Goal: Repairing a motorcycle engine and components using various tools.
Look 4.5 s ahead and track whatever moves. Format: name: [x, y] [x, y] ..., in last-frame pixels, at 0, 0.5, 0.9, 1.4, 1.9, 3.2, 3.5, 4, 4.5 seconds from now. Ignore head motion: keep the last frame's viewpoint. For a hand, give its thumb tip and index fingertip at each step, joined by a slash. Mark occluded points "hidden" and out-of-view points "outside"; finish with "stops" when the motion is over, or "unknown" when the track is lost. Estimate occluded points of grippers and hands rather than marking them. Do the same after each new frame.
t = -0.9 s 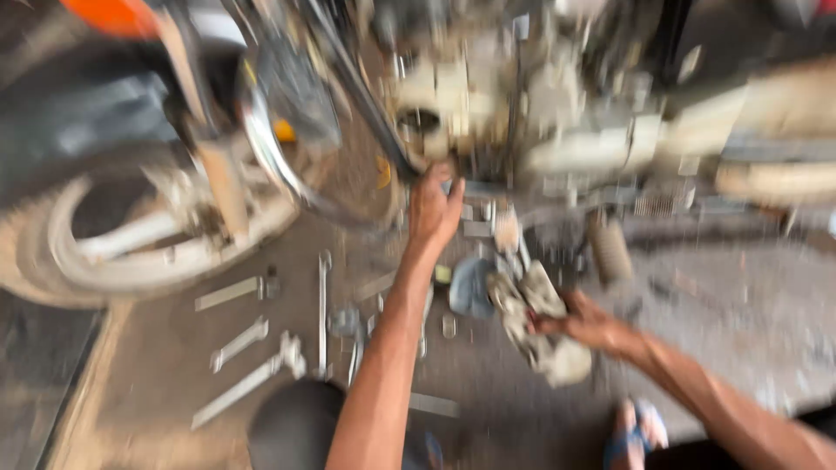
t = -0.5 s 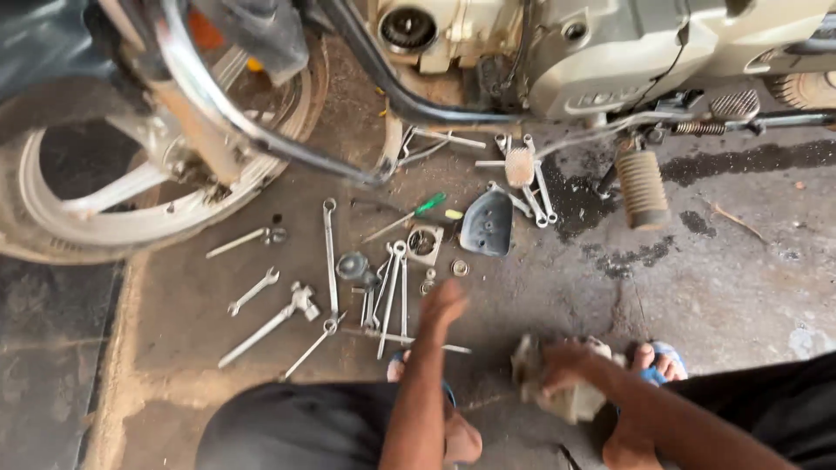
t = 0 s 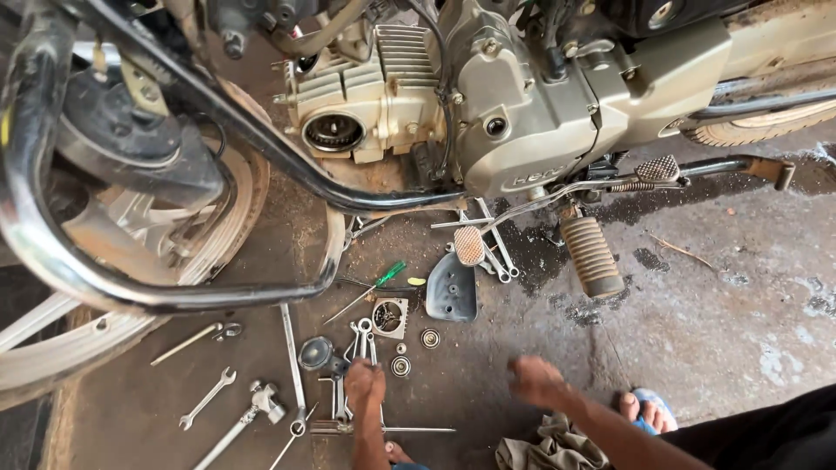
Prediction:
T-handle socket wrench: hidden hidden hidden [409, 243] [382, 302] [386, 318] [353, 288] [355, 271] [343, 277]
left hand: [378, 363]/[369, 362] [400, 349]/[394, 345] [406, 361]/[403, 359] [398, 357]/[396, 350] [351, 357]/[369, 349] [385, 249]/[403, 244] [354, 227]/[373, 219] [352, 226]/[369, 216] [345, 226]/[367, 215]
right hand: [505, 380]/[508, 368] [484, 301]/[480, 289] [440, 253]/[443, 239] [429, 257]/[427, 251] [424, 353]/[422, 346] [405, 377]/[408, 349] [371, 355]/[383, 333] [372, 349]/[371, 322] [366, 348]/[370, 331]

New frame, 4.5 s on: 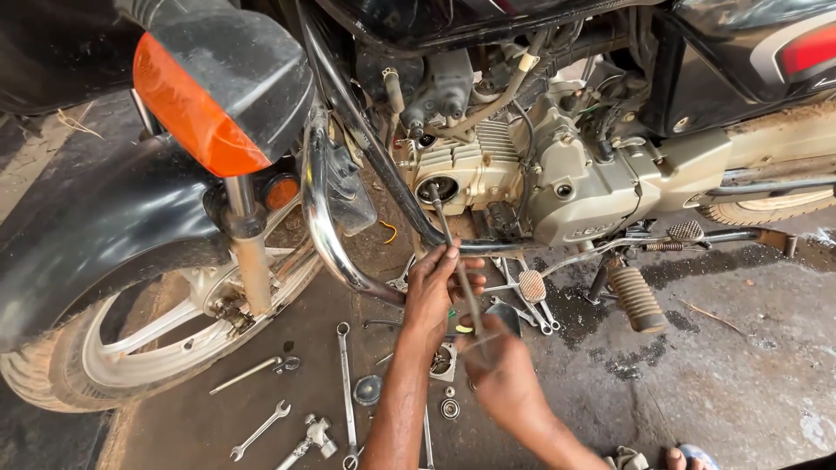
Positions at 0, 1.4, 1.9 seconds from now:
left hand: [452, 249]/[464, 244] [462, 262]/[471, 258] [465, 282]/[486, 281]
right hand: [471, 343]/[472, 332] [478, 352]/[486, 318] [452, 355]/[470, 328]

